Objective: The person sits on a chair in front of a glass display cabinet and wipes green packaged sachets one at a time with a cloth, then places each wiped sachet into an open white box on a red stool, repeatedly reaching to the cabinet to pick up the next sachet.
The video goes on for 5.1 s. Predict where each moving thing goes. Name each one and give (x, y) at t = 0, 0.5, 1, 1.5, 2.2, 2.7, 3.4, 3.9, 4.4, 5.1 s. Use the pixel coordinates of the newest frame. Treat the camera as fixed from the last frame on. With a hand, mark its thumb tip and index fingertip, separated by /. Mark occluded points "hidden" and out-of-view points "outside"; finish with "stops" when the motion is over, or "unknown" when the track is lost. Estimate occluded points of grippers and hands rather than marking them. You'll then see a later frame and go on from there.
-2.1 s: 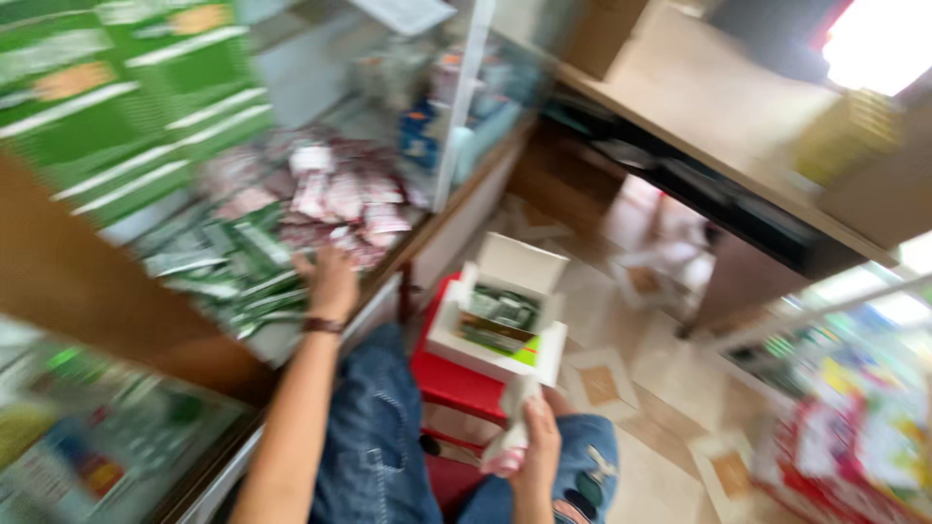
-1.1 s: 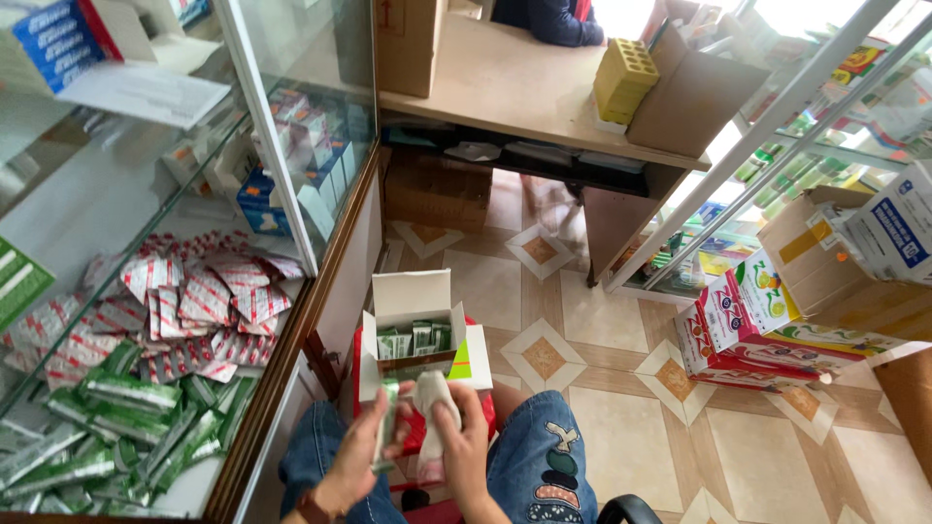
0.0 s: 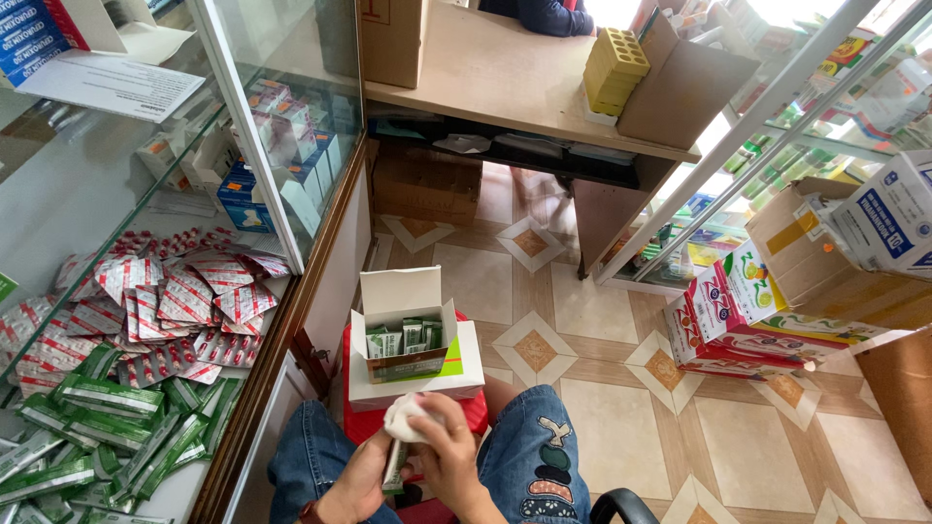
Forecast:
white cloth with pink edge: (406, 418) (402, 420) (364, 467) (405, 439) (446, 419) (368, 454) (430, 422) (447, 424) (459, 428) (476, 419)
green sachet: (395, 463) (396, 462) (378, 419) (396, 470) (405, 434) (374, 402) (417, 467) (421, 455) (352, 355) hidden
left hand: (390, 415)/(415, 423) (390, 412)/(418, 406) (354, 387)/(404, 382) (379, 409)/(427, 396) (403, 412)/(414, 390) (360, 389)/(387, 368) (412, 428)/(438, 410) (423, 435)/(422, 401) (333, 347)/(322, 338) (388, 334)/(380, 334)
right hand: (421, 436)/(417, 417) (417, 436)/(408, 415) (390, 480)/(372, 464) (417, 453)/(408, 432) (456, 406)/(450, 389) (374, 463)/(377, 443) (432, 439)/(433, 414) (452, 417)/(449, 398) (470, 406)/(462, 393) (487, 401)/(478, 388)

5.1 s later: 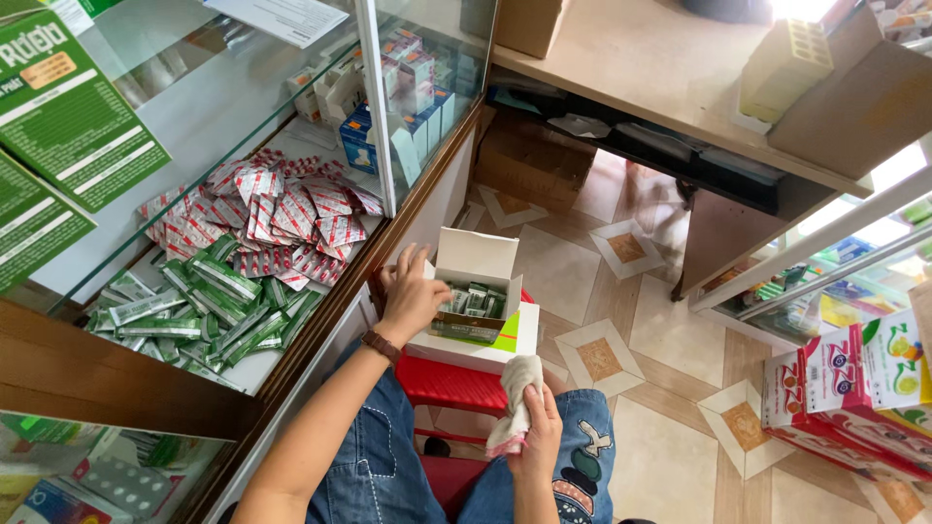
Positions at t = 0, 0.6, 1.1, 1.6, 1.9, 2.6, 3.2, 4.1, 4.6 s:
white cloth with pink edge: (515, 403) (512, 403) (527, 402) (514, 401) (494, 414) (489, 412) (466, 402) (411, 405) (469, 389)
green sachet: hidden hidden hidden hidden hidden hidden (434, 374) (450, 365) (445, 425)
left hand: (453, 297)/(445, 294) (453, 289)/(448, 293) (459, 285)/(455, 271) (314, 287)/(295, 284) (278, 298)/(259, 292) (260, 267)/(249, 263) (429, 363)/(441, 342) (435, 349)/(471, 371) (451, 387)/(481, 389)
right hand: (531, 389)/(525, 374) (528, 386)/(523, 373) (543, 387)/(540, 372) (529, 386)/(524, 373) (510, 394)/(504, 379) (505, 396)/(497, 380) (473, 397)/(472, 376) (412, 426)/(418, 401) (473, 410)/(478, 383)

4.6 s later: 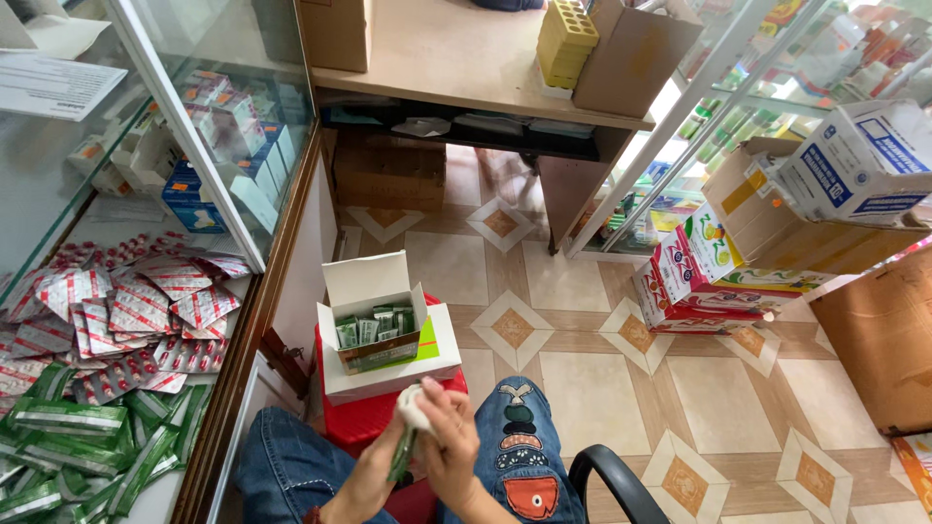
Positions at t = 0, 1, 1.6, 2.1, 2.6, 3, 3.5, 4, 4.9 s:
white cloth with pink edge: (412, 408) (392, 452) (347, 477) (306, 500) (460, 394) (436, 415) (444, 415) (407, 413) (395, 414)
green sachet: (402, 451) (375, 474) (320, 494) (269, 512) (429, 430) (413, 439) (388, 432) (379, 440) (383, 449)
left hand: (393, 413)/(423, 401) (476, 423)/(502, 419) (550, 475)/(559, 480) (526, 477)/(529, 483) (382, 408)/(414, 406) (419, 442)/(420, 408) (397, 429)/(402, 401) (376, 421)/(396, 408) (366, 422)/(399, 415)
right hand: (424, 425)/(419, 399) (377, 458)/(368, 425) unknown

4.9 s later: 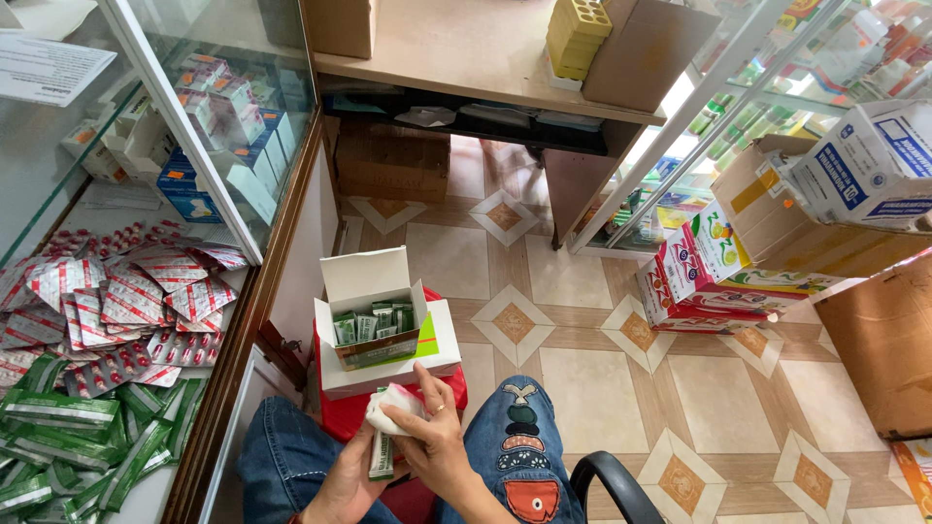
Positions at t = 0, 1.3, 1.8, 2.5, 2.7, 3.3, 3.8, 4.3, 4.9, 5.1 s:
white cloth with pink edge: (393, 410) (379, 439) (376, 447) outside hidden hidden hidden hidden (432, 412) (529, 382)
green sachet: (380, 444) (367, 407) (375, 409) (468, 400) (520, 406) (534, 404) (532, 412) (503, 397) (419, 395) (416, 402)
left hand: (364, 417)/(397, 410) (337, 399)/(386, 388) (348, 400)/(394, 386) (487, 424)/(487, 421) (536, 423)/(545, 417) (543, 442)/(558, 436) (541, 442)/(556, 436) (517, 404)/(532, 399) (403, 376)/(437, 373) (406, 372)/(440, 372)
right hand: (390, 432)/(383, 408) (374, 461)/(370, 433) (383, 464)/(370, 445) outside outside (444, 436)/(438, 419) (449, 426)/(442, 408) outside/(406, 521) (431, 430)/(428, 390) (530, 380)/(567, 342)

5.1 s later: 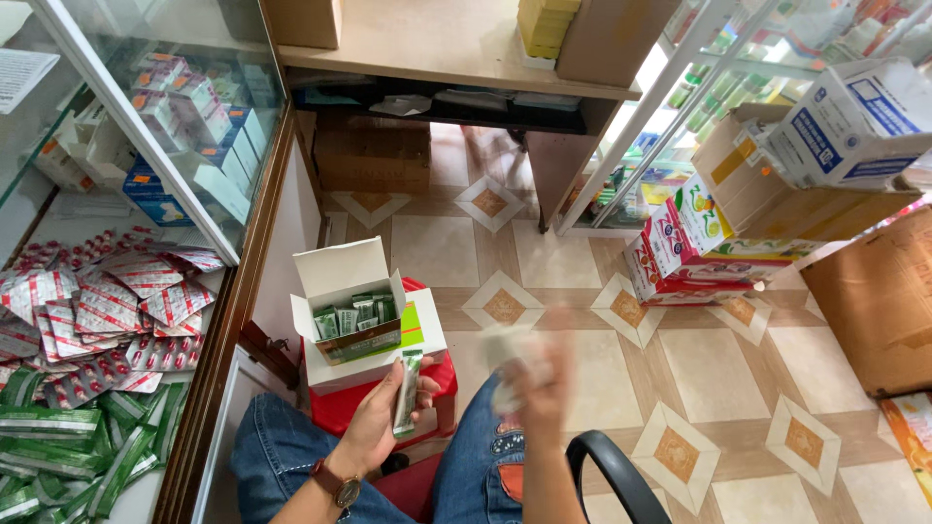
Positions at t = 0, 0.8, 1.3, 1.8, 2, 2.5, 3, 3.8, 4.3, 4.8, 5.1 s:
white cloth with pink edge: (514, 364) (399, 423) (457, 384) (467, 394) (440, 388) (431, 405) (454, 392) (450, 394) (459, 385) stops
green sachet: (406, 392) (396, 384) (434, 424) (431, 401) (423, 402) (399, 370) (336, 282) hidden hidden hidden hidden
left hand: (395, 363)/(429, 361) (376, 358)/(411, 344) (445, 408)/(460, 387) (427, 388)/(441, 374) (415, 382)/(429, 368) (387, 355)/(392, 333) (344, 279)/(329, 273) (342, 314)/(335, 315) (348, 312)/(334, 295) (212, 368)/(192, 365) (192, 385)/(171, 391)
right hand: (515, 362)/(550, 322) (400, 434)/(389, 412) (458, 390)/(457, 365) (462, 390)/(458, 374) (443, 402)/(439, 377) (437, 415)/(426, 389) (453, 398)/(450, 373) (449, 399)/(444, 374) (461, 390)/(456, 371) (463, 375)/(457, 367) (460, 376)/(454, 366)

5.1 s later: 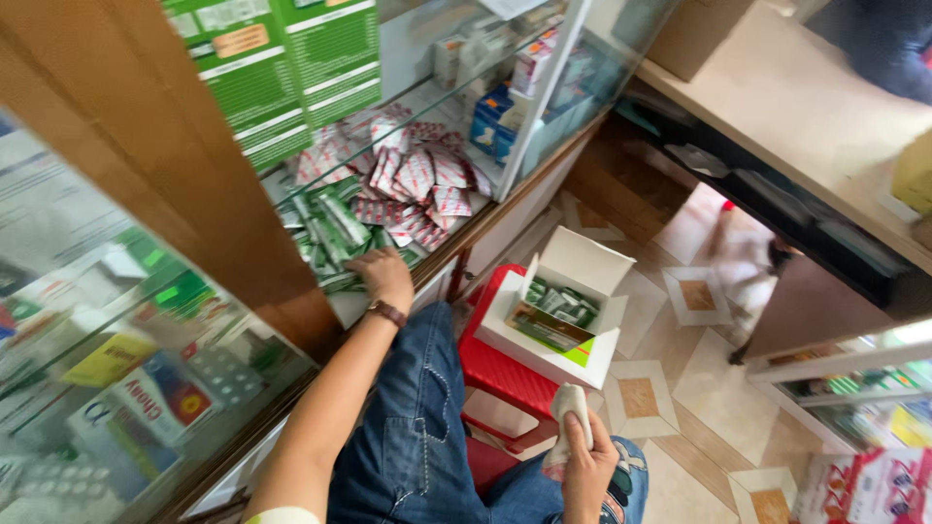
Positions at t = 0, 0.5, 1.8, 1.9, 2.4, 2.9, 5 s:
white cloth with pink edge: (568, 422) (549, 425) (551, 433) (557, 432) (573, 417) (566, 418) (550, 438)
green sachet: hidden hidden (519, 393) (521, 391) (521, 398) (519, 402) (521, 417)
left hand: (388, 255)/(374, 248) (412, 263)/(408, 240) (537, 368)/(553, 385) (539, 361)/(560, 378) (538, 367)/(556, 383) (536, 368)/(557, 388) (550, 391)/(574, 390)
right hand: (571, 418)/(571, 405) (551, 422)/(553, 406) (569, 426)/(563, 414) (575, 423)/(568, 411) (583, 416)/(578, 400) (558, 420)/(576, 401) unknown

